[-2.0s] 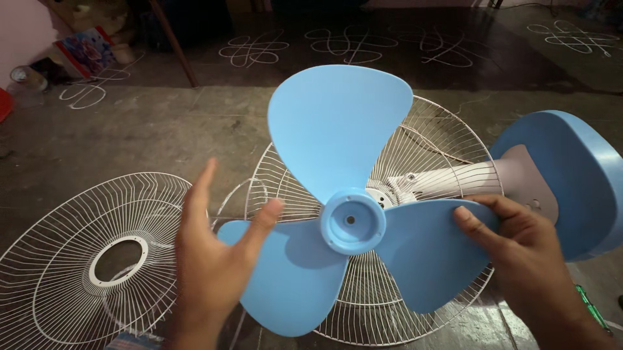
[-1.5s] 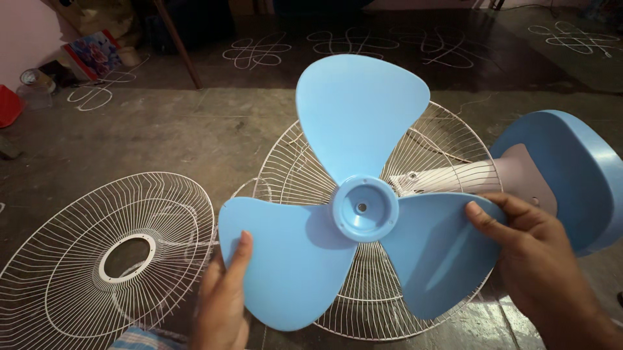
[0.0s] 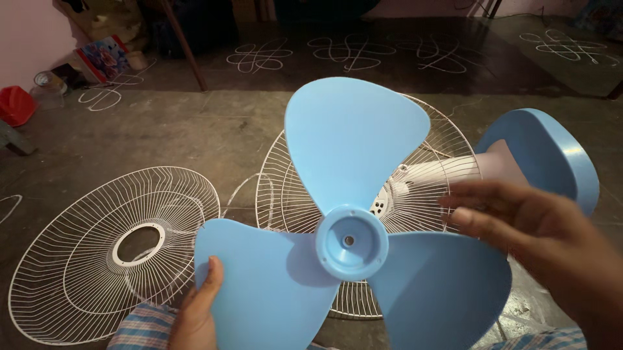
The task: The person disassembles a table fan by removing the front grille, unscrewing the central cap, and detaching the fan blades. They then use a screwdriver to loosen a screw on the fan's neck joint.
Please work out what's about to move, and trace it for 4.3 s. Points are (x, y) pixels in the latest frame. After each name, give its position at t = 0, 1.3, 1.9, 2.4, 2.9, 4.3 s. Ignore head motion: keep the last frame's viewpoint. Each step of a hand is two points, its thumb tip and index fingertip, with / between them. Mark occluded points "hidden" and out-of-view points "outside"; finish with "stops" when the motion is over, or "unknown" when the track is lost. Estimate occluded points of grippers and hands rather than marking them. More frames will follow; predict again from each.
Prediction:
blue three-blade fan propeller: (350, 242) (310, 226) (280, 226) (217, 227) (160, 229) (64, 238)
left hand: (216, 250)/(261, 245) (267, 292)/(278, 237) (274, 268)/(267, 234) (209, 271)/(207, 234) (134, 281)/(138, 244) (33, 240)/(17, 231)
right hand: (464, 213)/(458, 195) (373, 264)/(363, 248) (343, 276)/(340, 256) (353, 173)/(344, 167) (279, 178)/(278, 169) (167, 221)/(173, 211)

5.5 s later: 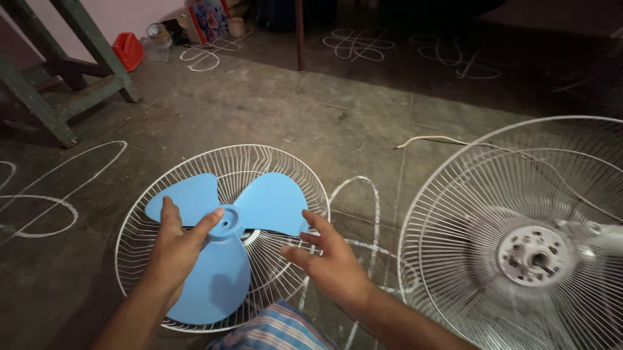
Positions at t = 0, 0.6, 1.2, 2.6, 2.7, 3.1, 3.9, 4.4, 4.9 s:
left hand: (220, 213)/(166, 201) (292, 249)/(253, 196) (441, 224)/(449, 211) (511, 304)/(448, 236) (503, 316)/(450, 240) outside/(468, 272) outside/(460, 280) outside/(455, 281) outside/(447, 290)
right hand: (284, 249)/(305, 213) (506, 271)/(498, 217) outside outside outside outside outside outside outside

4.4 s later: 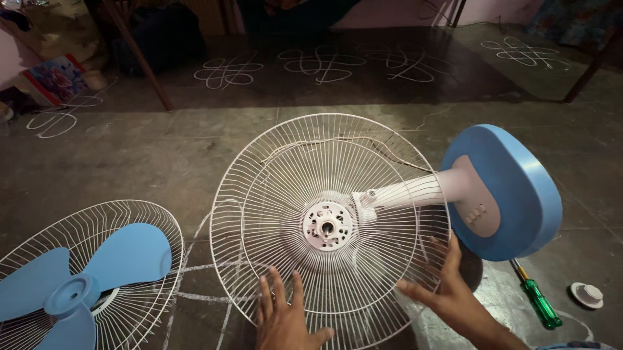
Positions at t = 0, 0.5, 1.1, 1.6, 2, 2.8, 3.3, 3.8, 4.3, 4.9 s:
table fan body with blue base and rear grille: (383, 197) (383, 197) (383, 197) (383, 197) (376, 200) (365, 191) (369, 175) (364, 173) (346, 188) (350, 198)
left hand: (332, 331)/(290, 271) (343, 332)/(296, 279) (345, 338)/(293, 284) (317, 293)/(237, 287) (251, 287)/(234, 301) (201, 257)/(199, 259) (190, 239)/(191, 235) (191, 239)/(196, 238) (208, 263)/(209, 264) (230, 253)/(206, 281)
right hand: (400, 276)/(449, 226) (393, 291)/(443, 238) (413, 279)/(437, 236) (484, 194)/(556, 141) (498, 191)/(527, 184) (492, 248)/(498, 235) (492, 259)/(497, 244) (468, 284)/(478, 270) (468, 281)/(487, 268) (479, 267)/(509, 252)

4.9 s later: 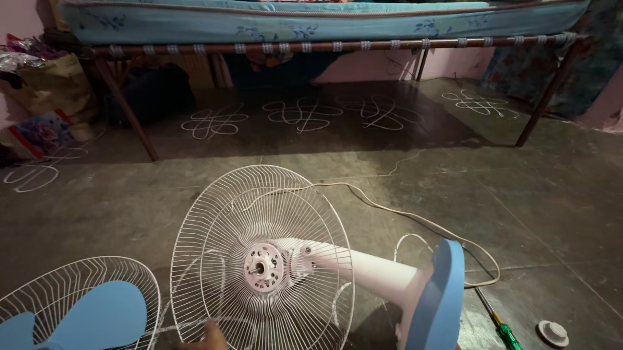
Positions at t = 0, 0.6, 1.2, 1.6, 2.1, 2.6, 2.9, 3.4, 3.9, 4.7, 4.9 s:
table fan body with blue base and rear grille: (319, 256) (317, 257) (320, 258) (311, 253) (304, 256) (278, 254) (273, 249) (274, 251) (270, 262) (285, 258) (290, 258)
left hand: (203, 316)/(176, 348) (237, 304)/(197, 331) (267, 309)/(221, 322) (251, 285)/(222, 283) (213, 299)/(226, 293) (256, 333)/(217, 311) (201, 322)/(173, 280) (186, 320)/(165, 286) (177, 324)/(162, 313) (196, 313)/(182, 296) (200, 310)/(189, 296)
right hand: (430, 328)/(458, 311) (411, 228)/(416, 216) (386, 288)/(382, 265) (358, 300)/(360, 304) (318, 315)/(315, 333) (255, 328)/(255, 326) (321, 324)/(326, 316) (360, 325)/(365, 321) (331, 315)/(367, 277) (334, 213)/(366, 197) (333, 194)/(367, 199)

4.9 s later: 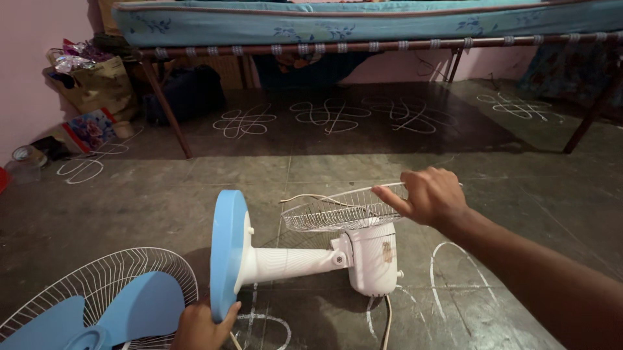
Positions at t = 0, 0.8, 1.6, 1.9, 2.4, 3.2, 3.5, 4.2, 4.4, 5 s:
left hand: (237, 305)/(225, 291) (224, 297)/(203, 290) (219, 296)/(201, 288) (216, 295)/(204, 296) (220, 302)/(209, 304) (218, 311)/(196, 306) (215, 306)/(163, 284) (307, 336)/(272, 298) (319, 339)/(287, 303) outside
right hand: (380, 194)/(415, 200) (401, 224)/(431, 188) (365, 297)/(411, 254) (347, 274)/(388, 242) (355, 288)/(398, 253) outside outside outside outside outside

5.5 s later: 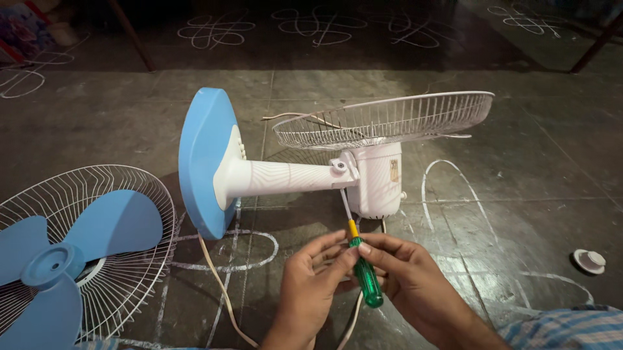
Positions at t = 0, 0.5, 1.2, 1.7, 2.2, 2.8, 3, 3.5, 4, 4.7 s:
green-handled screwdriver: (358, 251) (357, 177) (383, 158) (369, 132) (363, 131) (368, 139) (359, 142) (362, 142) (356, 141) (357, 146)
left hand: (351, 251)/(349, 234) (320, 170)/(327, 170) (329, 192)/(318, 197) (321, 186)/(322, 193) (331, 182)/(321, 193) (338, 181)/(333, 164) (337, 183)/(331, 164) (338, 181)/(333, 165) (341, 189)/(331, 163) (286, 191)/(283, 152)
right hand: (367, 245)/(349, 243) (381, 207)/(382, 189) (408, 170)/(414, 163) (391, 148)/(398, 136) (381, 147)/(388, 141) (385, 153)/(392, 146) (372, 153)/(383, 144) (372, 155)/(385, 144) (360, 151)/(376, 149) (360, 143)/(381, 145)

